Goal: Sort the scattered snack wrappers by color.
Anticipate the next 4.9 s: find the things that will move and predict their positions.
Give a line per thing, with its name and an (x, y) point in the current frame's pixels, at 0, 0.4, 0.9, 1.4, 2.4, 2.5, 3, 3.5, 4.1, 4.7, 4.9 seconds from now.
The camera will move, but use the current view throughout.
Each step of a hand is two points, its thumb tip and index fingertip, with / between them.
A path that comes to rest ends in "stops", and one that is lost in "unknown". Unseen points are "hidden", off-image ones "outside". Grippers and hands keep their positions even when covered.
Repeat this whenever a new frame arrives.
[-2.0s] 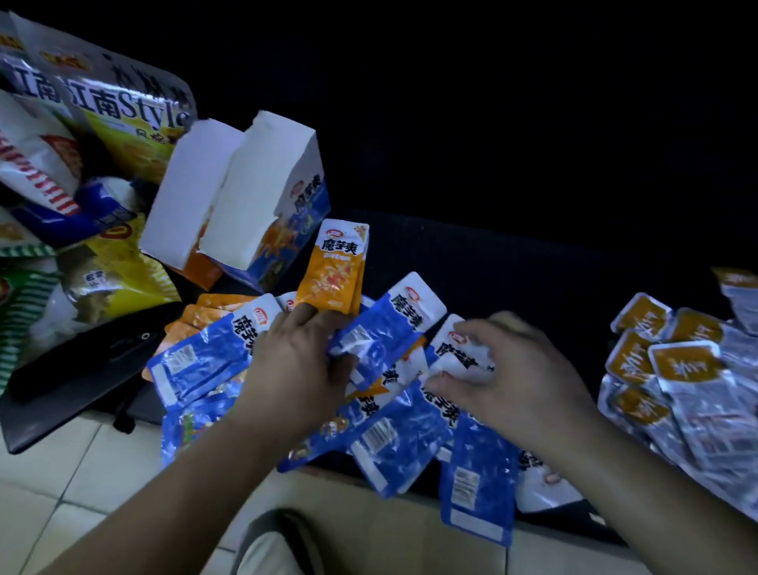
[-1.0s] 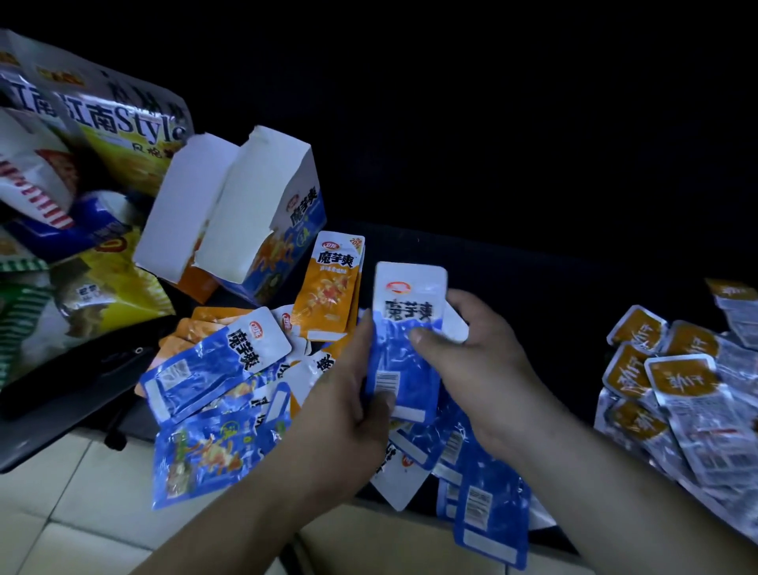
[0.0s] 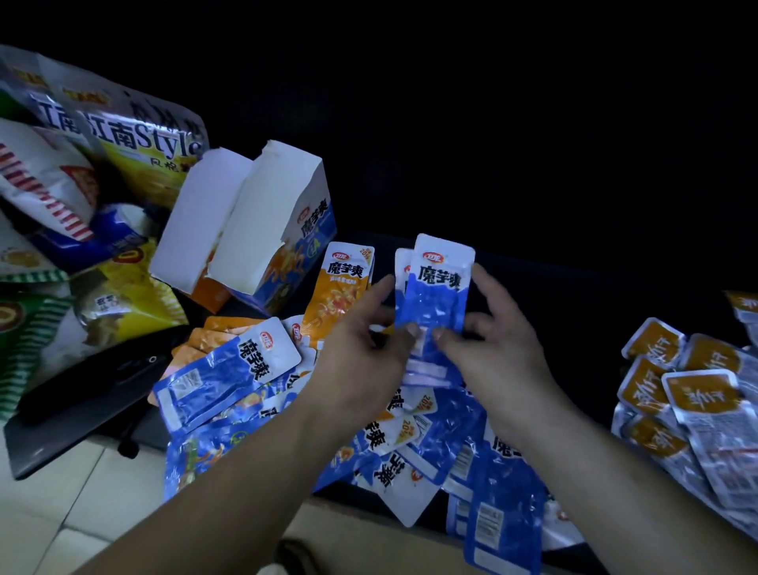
blue snack packet: (435, 303) (413, 291) (422, 294) (422, 294) (422, 294) (422, 294) hidden hidden hidden hidden hidden
bunch of blue snack packets: (495, 480) (495, 480) (536, 457) (551, 466) (588, 456) (583, 446) (470, 334) (467, 310) stops
pair of orange snack packets: hidden (375, 384) (375, 384) (375, 384) (375, 384) (375, 384) (375, 384) (375, 384) (381, 394) (352, 366) (373, 374)
left hand: (406, 323)/(393, 273) (360, 379)/(370, 356) (534, 524)/(494, 430) (507, 483)/(471, 414) (514, 445)/(519, 379) (505, 440)/(479, 355) (445, 343)/(432, 295) (391, 417)/(385, 355) (398, 452)/(372, 407) (325, 368)/(343, 361) (352, 377)/(343, 353)
right hand: (433, 332)/(473, 261) (430, 297)/(447, 257) (537, 475)/(558, 421) (551, 452)/(575, 401) (565, 429)/(585, 376) (543, 433)/(571, 364) (471, 342)/(520, 290) (458, 344)/(477, 292) (436, 398)/(440, 352) (387, 378)/(405, 320) (369, 378)/(387, 318)

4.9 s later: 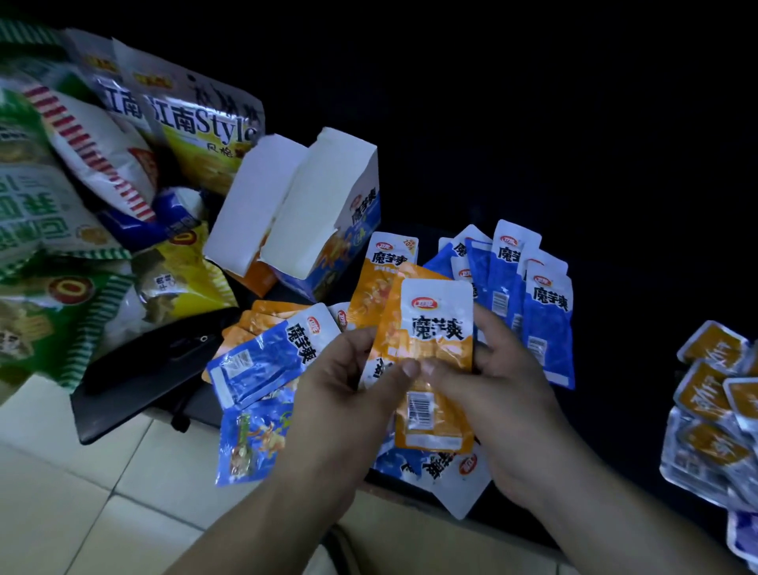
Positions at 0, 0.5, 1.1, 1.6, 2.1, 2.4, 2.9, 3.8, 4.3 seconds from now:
pair of orange snack packets: (429, 362) (397, 284) (388, 281) stops
blue snack packet: (272, 354) (296, 345) (315, 372) (281, 332) (376, 321) (526, 335) (526, 287) hidden hidden
blue snack packet with food picture: (372, 434) (372, 434) (380, 413) (377, 406) (415, 384) (533, 359) (523, 302) (518, 306) (518, 306)
blue snack packet with food picture: (255, 439) hidden hidden (284, 417) (268, 431) (268, 431) (263, 439) (302, 425) (339, 402)
bunch of blue snack packets: (441, 471) (441, 471) (441, 471) (441, 471) (441, 471) (441, 471) (441, 471) (383, 407) (412, 402)
left hand: (406, 363)/(398, 339) (328, 376)/(312, 340) (313, 416)/(282, 341) (262, 371)/(254, 355) (380, 347)/(382, 347) (495, 340)/(485, 314) (411, 460)/(375, 384) (306, 458)/(280, 398) (337, 414)/(320, 379)
right hand: (421, 365)/(442, 307) (382, 276)/(403, 239) (403, 420)/(423, 348) (365, 429)/(397, 378) (496, 329)/(487, 315) (537, 334)/(548, 305) (526, 296)/(555, 276) (390, 449)/(405, 397) (424, 379)/(416, 339)

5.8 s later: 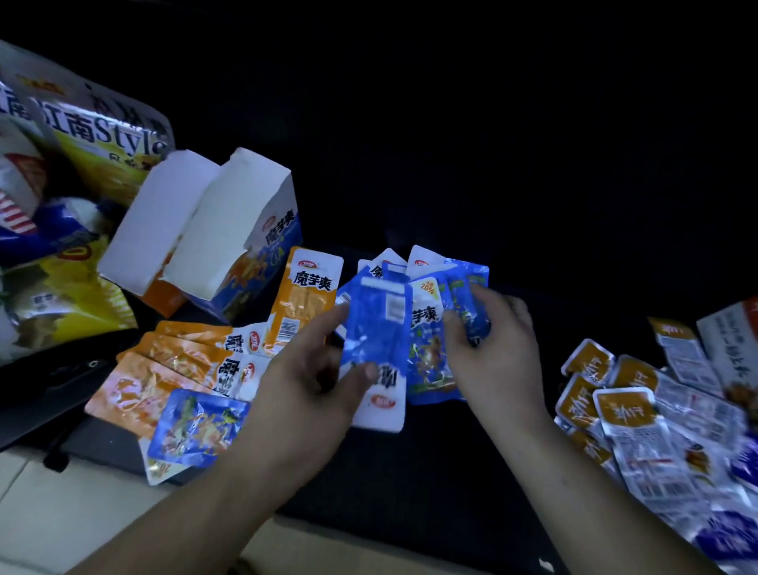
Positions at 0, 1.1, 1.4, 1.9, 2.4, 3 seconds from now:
blue snack packet with food picture: (429, 338) (387, 360) (387, 360) (387, 360) hidden hidden
bunch of blue snack packets: (377, 353) (343, 357) (361, 349) (345, 365) stops
blue snack packet with food picture: (201, 427) (232, 439) (240, 444) (241, 383) (433, 333) (421, 318)
bunch of orange snack packets: (178, 370) (178, 370) (178, 370) (178, 370) (206, 382) (194, 399)
left hand: (378, 360)/(355, 302) (217, 465)/(211, 403) (226, 471)/(206, 417) (224, 404)/(228, 403) (230, 431)/(248, 347) (199, 397)/(198, 347)
right hand: (456, 315)/(474, 283) (279, 440)/(289, 378) (318, 401)/(343, 352) (300, 413)/(327, 357) (425, 341)/(459, 292) (275, 417)/(296, 345)

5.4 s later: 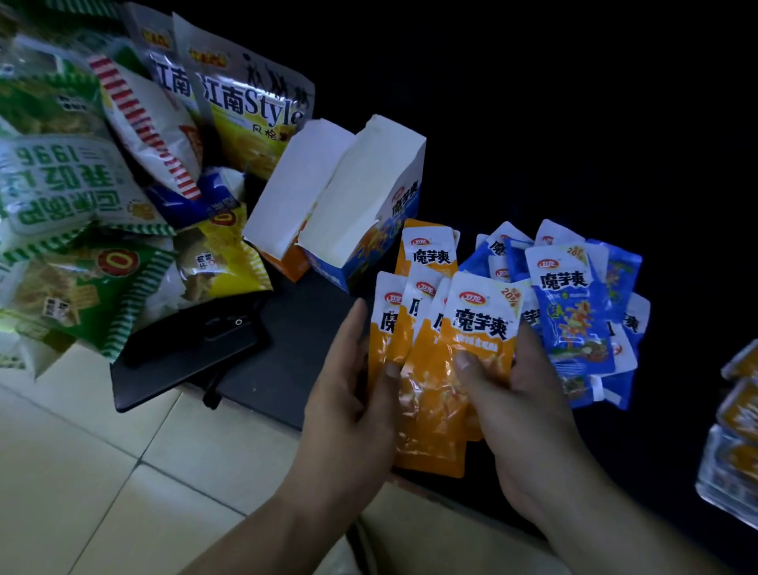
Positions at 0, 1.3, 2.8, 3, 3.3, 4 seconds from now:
blue snack packet with food picture: (570, 308) (570, 308) (558, 326) (546, 327) (536, 322) (526, 371)
bunch of orange snack packets: (436, 362) (441, 277) (433, 280) (430, 272) (422, 263) (414, 287)
pile of blue snack packets: (563, 302) (576, 299) (550, 303) (545, 299) (533, 298) (527, 304)
left hand: (398, 372)/(374, 302) (454, 356)/(469, 310) (492, 369)/(495, 324) (464, 364)/(466, 316) (439, 365)/(429, 323) (491, 367)/(481, 323)
right hand: (455, 345)/(516, 291) (509, 302)/(501, 249) (545, 360)/(581, 303) (496, 365)/(539, 295) (480, 353)/(529, 295) (522, 344)/(565, 290)

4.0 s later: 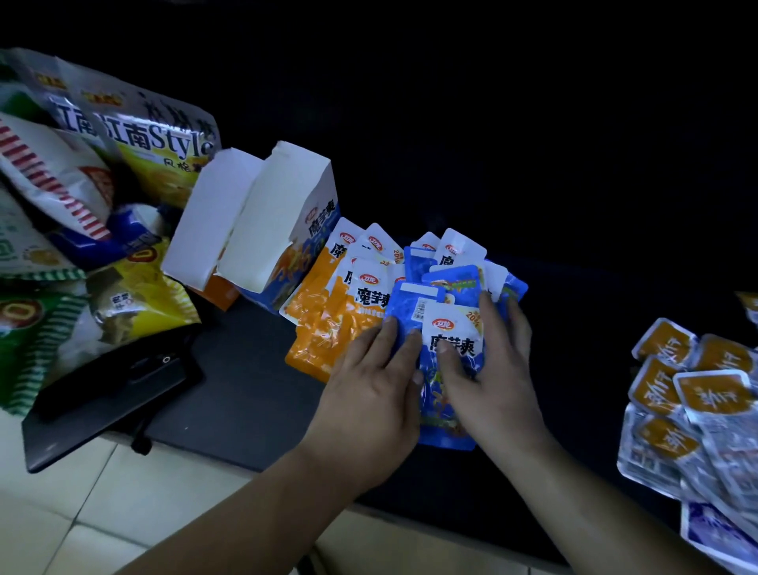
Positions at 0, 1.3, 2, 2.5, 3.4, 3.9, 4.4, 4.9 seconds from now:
blue snack packet with food picture: (450, 373) (428, 405) (418, 422) stops
pile of blue snack packets: (450, 308) (439, 315) (436, 321) stops
bunch of silver and orange packets: hidden hidden hidden outside outside outside outside (710, 393)
left hand: (415, 375)/(407, 332) (419, 423)/(415, 367) (404, 430)/(402, 380) (536, 461)/(543, 390) outside/(716, 386) (735, 454)/(751, 410) (699, 385)/(701, 337) (689, 401)/(705, 367)
right hand: (444, 348)/(479, 292) (425, 363)/(464, 301) (431, 396)/(468, 330) (557, 452)/(572, 368) outside outside outside (703, 413)/(737, 340)

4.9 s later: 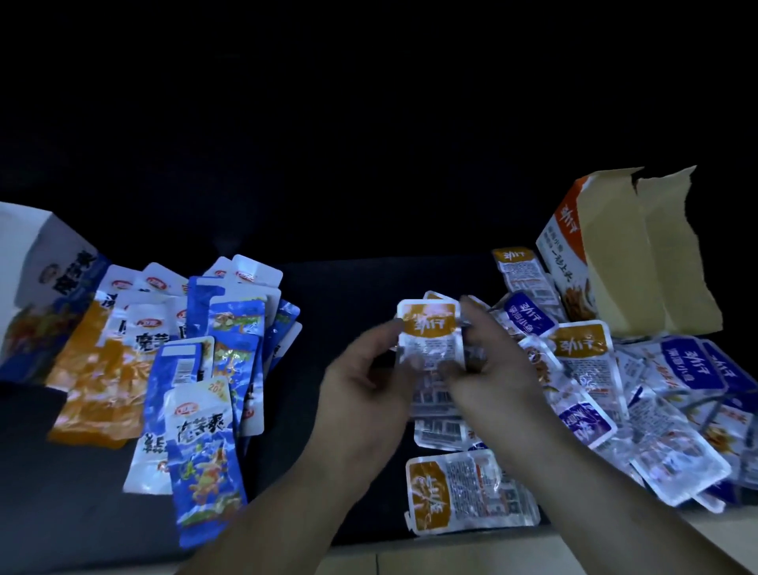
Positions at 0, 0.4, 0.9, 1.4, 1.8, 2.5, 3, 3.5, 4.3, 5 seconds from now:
bunch of silver and orange packets: (430, 350) (335, 309) (343, 301) stops
silver and orange packet: hidden (426, 337) (445, 301) (340, 322) (332, 312) (342, 312) stops
silver and orange packet: (471, 491) (471, 491) (471, 491) (471, 491) (471, 491) (432, 435) (369, 370) (443, 378) (452, 375) (389, 358)
left hand: (413, 362)/(416, 329) (330, 323)/(329, 285) (390, 354)/(391, 339) (314, 339)/(324, 326) (320, 351)/(323, 313) (429, 447)/(414, 436) (368, 382)/(360, 376) (430, 402)/(429, 373) (466, 391)/(439, 327) (392, 363)/(381, 314)
right hand: (442, 366)/(447, 298) (440, 361)/(445, 314) (437, 330)/(465, 281) (336, 343)/(361, 316) (355, 348)/(361, 295) (534, 392)/(544, 354) (432, 361)/(423, 324) (457, 394)/(478, 339) (478, 389)/(478, 351) (471, 384)/(488, 329)

